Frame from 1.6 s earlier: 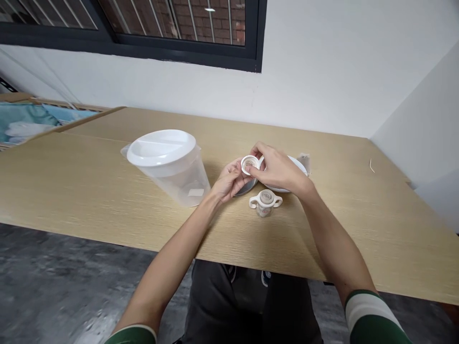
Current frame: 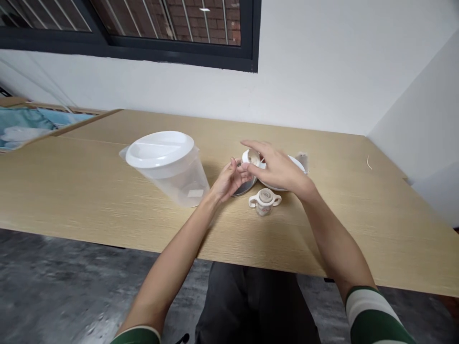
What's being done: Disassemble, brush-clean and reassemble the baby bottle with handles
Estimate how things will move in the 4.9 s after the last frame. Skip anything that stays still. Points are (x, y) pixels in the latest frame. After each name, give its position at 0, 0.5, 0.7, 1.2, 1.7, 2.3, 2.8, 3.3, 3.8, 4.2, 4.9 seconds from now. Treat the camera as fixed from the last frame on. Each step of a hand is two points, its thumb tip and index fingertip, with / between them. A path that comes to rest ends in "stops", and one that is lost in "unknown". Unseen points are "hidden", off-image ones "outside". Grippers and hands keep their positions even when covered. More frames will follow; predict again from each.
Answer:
white collar ring with nipple: (251, 159) (268, 167) (267, 186) (267, 193) (267, 193) (267, 193) (267, 194) (263, 197) (266, 195) (263, 198) (266, 194)
left hand: (235, 153)/(250, 160) (231, 149)/(250, 160) (235, 151)/(250, 161) (238, 154)/(252, 161) (262, 209)/(268, 179) (266, 210)/(271, 183) (266, 212)/(269, 184) (265, 211)/(267, 186) (267, 210)/(268, 187) (267, 212)/(271, 183) (269, 209)/(272, 182)
right hand: (244, 165)/(240, 149) (261, 179)/(269, 157) (263, 197)/(267, 172) (264, 202)/(266, 181) (263, 204)/(262, 189) (266, 205)/(259, 190) (272, 203)/(259, 199) (270, 199)/(259, 206) (266, 206)/(265, 196) (248, 204)/(269, 197) (256, 191)/(273, 188)

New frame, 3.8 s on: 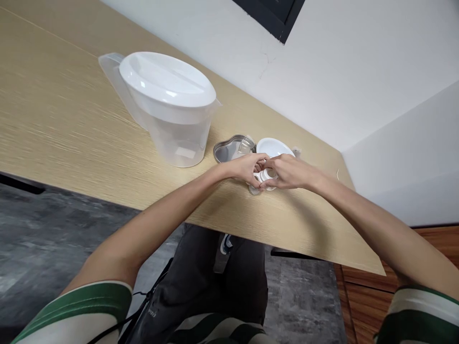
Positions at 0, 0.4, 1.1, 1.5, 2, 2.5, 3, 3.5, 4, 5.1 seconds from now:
right hand: (264, 187)/(264, 177) (250, 180)/(270, 179) (261, 170)/(274, 172) (275, 182)/(263, 175) (264, 180)/(268, 177) (259, 174)/(271, 179) (268, 185)/(257, 170) (268, 185)/(258, 178) (267, 184)/(260, 175) (263, 184)/(263, 172)

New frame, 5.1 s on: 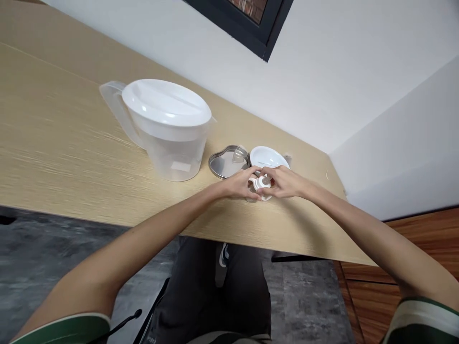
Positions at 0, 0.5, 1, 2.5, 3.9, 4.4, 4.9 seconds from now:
clear bottle cap: (240, 160) (240, 160) (240, 160) (239, 155) (260, 174) stops
left hand: (261, 201)/(265, 175) (262, 199)/(263, 175) (265, 190)/(261, 178) (239, 154)/(245, 146) (261, 186)/(264, 171) stops
right hand: (260, 191)/(259, 179) (261, 175)/(269, 174) (296, 159)/(291, 166) (306, 172)/(300, 174) (300, 172)/(295, 176) (301, 170)/(298, 178) (279, 176)/(278, 172)

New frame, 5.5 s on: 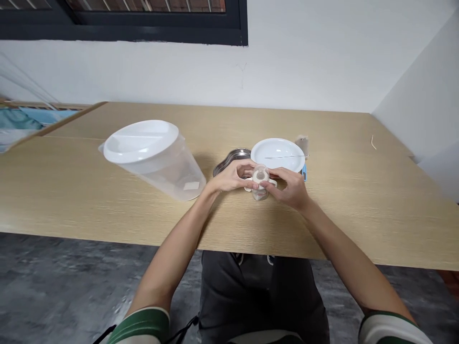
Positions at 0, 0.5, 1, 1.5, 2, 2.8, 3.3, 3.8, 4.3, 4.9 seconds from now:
left hand: (259, 189)/(262, 174) (258, 189)/(259, 175) (258, 191)/(264, 171) (253, 165)/(260, 164) (251, 160)/(252, 167) (238, 152)/(250, 163) (260, 197)/(262, 179) (258, 197)/(262, 178) (217, 145)/(229, 166) (203, 147)/(211, 170)
right hand: (263, 184)/(263, 173) (262, 184)/(264, 175) (272, 178)/(268, 170) (290, 167)/(289, 176) (286, 166)/(290, 179) (292, 169)/(297, 186) (268, 187)/(269, 183) (272, 184)/(270, 179) (352, 154)/(345, 161) (345, 154)/(350, 168)

